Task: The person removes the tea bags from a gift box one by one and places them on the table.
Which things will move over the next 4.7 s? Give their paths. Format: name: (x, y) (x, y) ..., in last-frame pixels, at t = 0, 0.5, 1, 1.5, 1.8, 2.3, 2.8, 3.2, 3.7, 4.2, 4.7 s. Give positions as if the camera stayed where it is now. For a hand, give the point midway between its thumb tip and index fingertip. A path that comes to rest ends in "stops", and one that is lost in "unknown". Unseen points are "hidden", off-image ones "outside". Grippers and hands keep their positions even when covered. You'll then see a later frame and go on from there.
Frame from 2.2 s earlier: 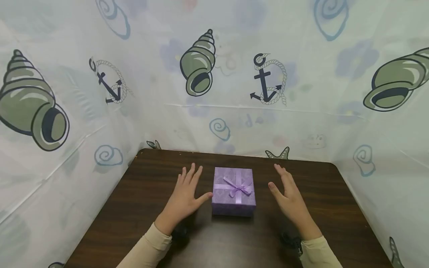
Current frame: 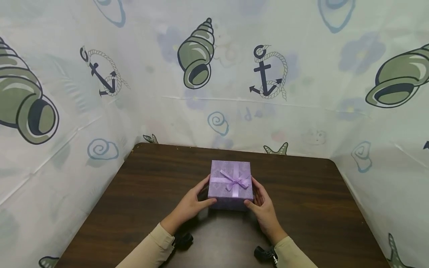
purple gift box lid with bow: (231, 180) (231, 179) (228, 181) (217, 177) (201, 173) (177, 167) (171, 164) (176, 169) (181, 170) (181, 172) (176, 175)
left hand: (208, 186) (208, 186) (204, 186) (193, 184) (177, 180) (153, 172) (146, 172) (152, 177) (156, 179) stops
right hand: (242, 189) (243, 188) (240, 191) (230, 186) (214, 182) (191, 174) (184, 171) (186, 176) (191, 178) (192, 183) (187, 187)

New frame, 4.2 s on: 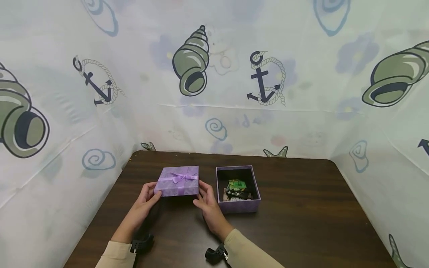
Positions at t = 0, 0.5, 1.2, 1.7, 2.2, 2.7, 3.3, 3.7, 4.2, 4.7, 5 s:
left hand: (155, 188) (152, 189) (152, 188) (152, 188) (152, 188) (153, 185) (169, 181) (191, 179) (211, 180) (220, 188) (220, 186)
right hand: (191, 190) (186, 195) (186, 195) (186, 196) (184, 198) (186, 192) (207, 176) (221, 170) (225, 168) (223, 176) (224, 187)

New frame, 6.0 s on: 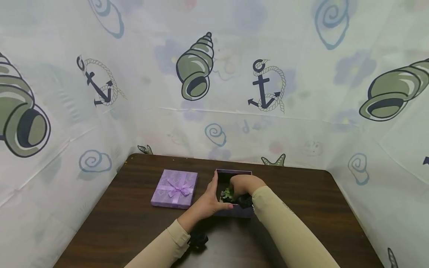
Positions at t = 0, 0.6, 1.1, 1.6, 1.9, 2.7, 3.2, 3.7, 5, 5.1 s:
green and yellow tea bag: (228, 193) (228, 196) (227, 187) (228, 184) (231, 178) (275, 169) (281, 180) (272, 182) stops
right hand: (227, 197) (225, 196) (221, 185) (227, 184) (231, 180) (276, 169) (278, 181) (269, 182) stops

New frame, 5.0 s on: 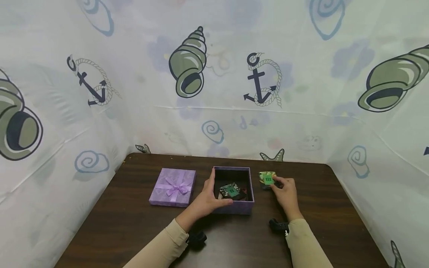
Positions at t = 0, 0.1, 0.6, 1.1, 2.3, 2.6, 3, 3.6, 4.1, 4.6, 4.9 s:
teal and black tea bag: (231, 191) (231, 191) (231, 191) (231, 191) (231, 191) (231, 191) (231, 191) (231, 191) (226, 194) (223, 190) (222, 191)
right hand: (266, 181) (266, 181) (267, 179) (270, 177) (242, 174) (230, 175) (221, 180) (219, 182) (219, 185) (218, 189) (216, 189)

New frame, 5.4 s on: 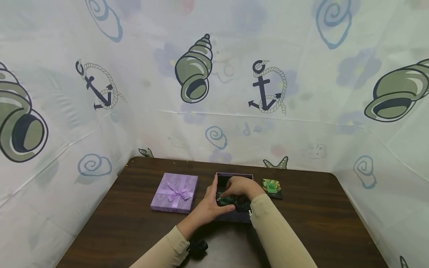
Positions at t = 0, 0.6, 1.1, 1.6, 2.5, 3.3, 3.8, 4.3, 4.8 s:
teal and black tea bag: (225, 199) (225, 200) (223, 198) (222, 195) (241, 182) (274, 178) (293, 186) (295, 190) (294, 190)
right hand: (218, 195) (218, 194) (217, 193) (217, 187) (239, 176) (274, 174) (292, 182) (293, 187) (289, 189)

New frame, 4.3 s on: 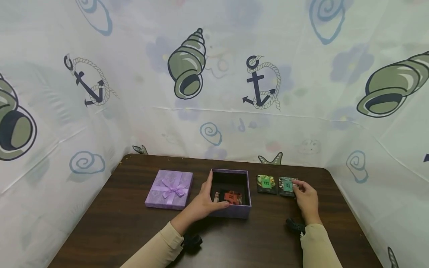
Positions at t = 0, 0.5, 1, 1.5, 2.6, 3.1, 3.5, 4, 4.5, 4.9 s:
right hand: (287, 183) (283, 184) (282, 184) (282, 186) (285, 177) (267, 168) (236, 174) (219, 182) (214, 187) (217, 194)

